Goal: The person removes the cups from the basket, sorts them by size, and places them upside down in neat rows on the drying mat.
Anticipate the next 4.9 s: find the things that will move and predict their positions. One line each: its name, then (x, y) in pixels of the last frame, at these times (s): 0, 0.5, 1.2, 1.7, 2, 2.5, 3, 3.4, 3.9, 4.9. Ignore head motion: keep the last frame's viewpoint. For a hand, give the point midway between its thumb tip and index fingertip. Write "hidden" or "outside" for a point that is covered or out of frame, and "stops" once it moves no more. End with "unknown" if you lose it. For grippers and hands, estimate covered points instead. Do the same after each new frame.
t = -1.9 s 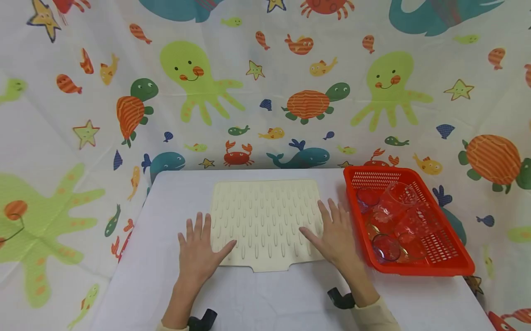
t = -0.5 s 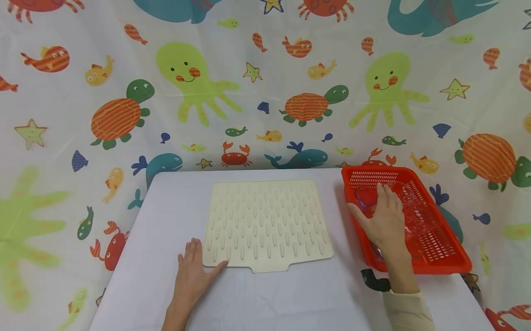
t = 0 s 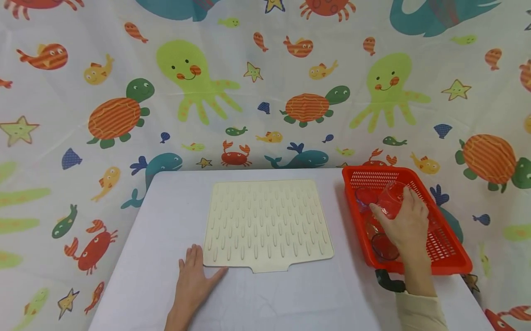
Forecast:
pink translucent tall cup: (416, 223) (416, 223) (416, 223) (416, 223) (416, 223) (417, 223) (421, 213) (423, 206) (404, 202) (332, 211)
right hand: (387, 197) (417, 204) (431, 213) (424, 222) (424, 219) (427, 218) (433, 209) (430, 203) (410, 198) (328, 212)

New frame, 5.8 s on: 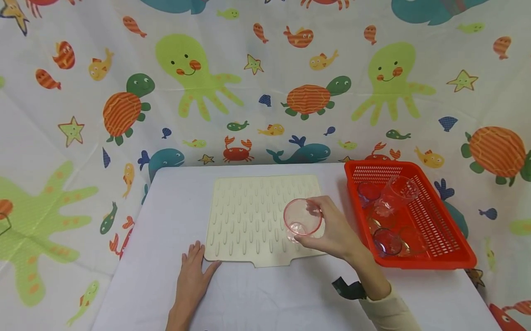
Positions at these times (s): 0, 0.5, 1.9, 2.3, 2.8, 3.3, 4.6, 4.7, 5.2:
pink translucent tall cup: (301, 220) (295, 224) (284, 235) (285, 237) (283, 233) (278, 232) (262, 233) (262, 232) (252, 211)
left hand: (205, 255) (206, 250) (280, 238) (281, 241) (280, 235) (275, 232) (242, 248) (244, 248) (225, 246)
right hand: (296, 223) (289, 227) (280, 235) (281, 237) (278, 244) (270, 247) (277, 220) (274, 217) (249, 197)

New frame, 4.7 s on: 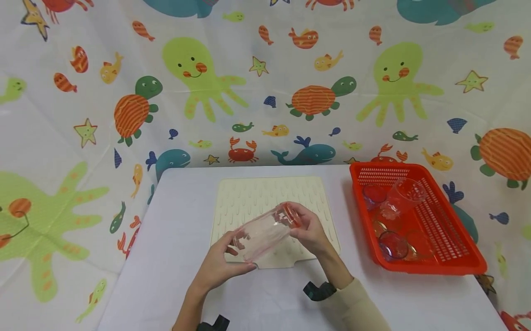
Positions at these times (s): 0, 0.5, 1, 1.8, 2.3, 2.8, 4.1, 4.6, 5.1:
pink translucent tall cup: (265, 233) (256, 212) (243, 188) (237, 181) stops
left hand: (247, 249) (229, 247) (212, 252) stops
right hand: (278, 218) (252, 198) (235, 175) (228, 168) (226, 169) (227, 169) (238, 153) (261, 151) (300, 146)

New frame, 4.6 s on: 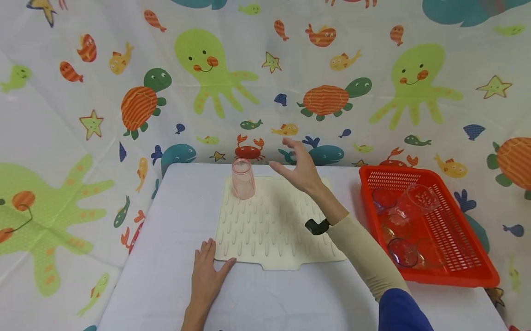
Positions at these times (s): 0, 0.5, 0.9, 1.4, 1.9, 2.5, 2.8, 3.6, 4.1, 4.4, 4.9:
clear colorless tall cup: (413, 203) (413, 203) (413, 203) (413, 203) (413, 203) (413, 203) (413, 203) (416, 206) (416, 205) (416, 205) (423, 196)
right hand: (273, 151) (314, 148) (359, 149) (397, 158) (413, 170) (421, 180) (420, 183) (418, 193) (421, 197) (422, 197) (429, 190)

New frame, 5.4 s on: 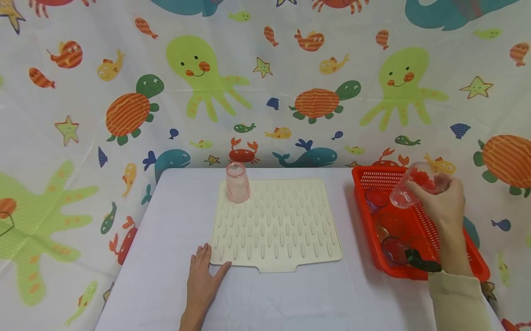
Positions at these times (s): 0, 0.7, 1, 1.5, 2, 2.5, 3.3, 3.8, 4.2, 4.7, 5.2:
clear colorless tall cup: (414, 186) (404, 180) (390, 182) (363, 189) (336, 201) (317, 213) (307, 219) (297, 227) (294, 230) stops
right hand: (423, 178) (408, 172) (393, 175) (361, 183) (331, 199) (309, 211) (298, 219) (290, 226) (287, 230) (285, 233) (287, 234)

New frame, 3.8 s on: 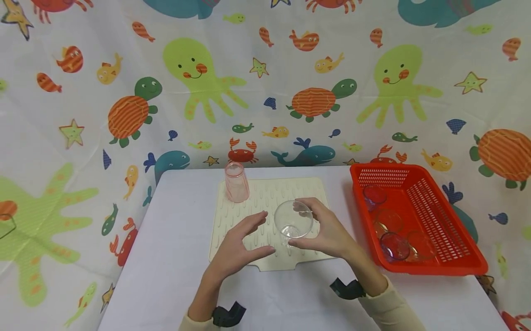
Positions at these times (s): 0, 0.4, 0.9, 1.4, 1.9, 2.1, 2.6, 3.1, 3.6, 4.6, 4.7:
clear colorless tall cup: (293, 222) (290, 226) (287, 227) (287, 228) (285, 224) (284, 224) (277, 225) (277, 231) (273, 227) (279, 198) (277, 196)
left hand: (267, 231) (277, 230) (281, 229) (283, 230) (281, 223) (280, 222) (268, 224) (251, 232) (249, 239) (209, 254) (209, 256)
right hand: (287, 223) (285, 227) (283, 229) (285, 231) (273, 244) (272, 244) (278, 243) (293, 234) (289, 216) (277, 179) (275, 178)

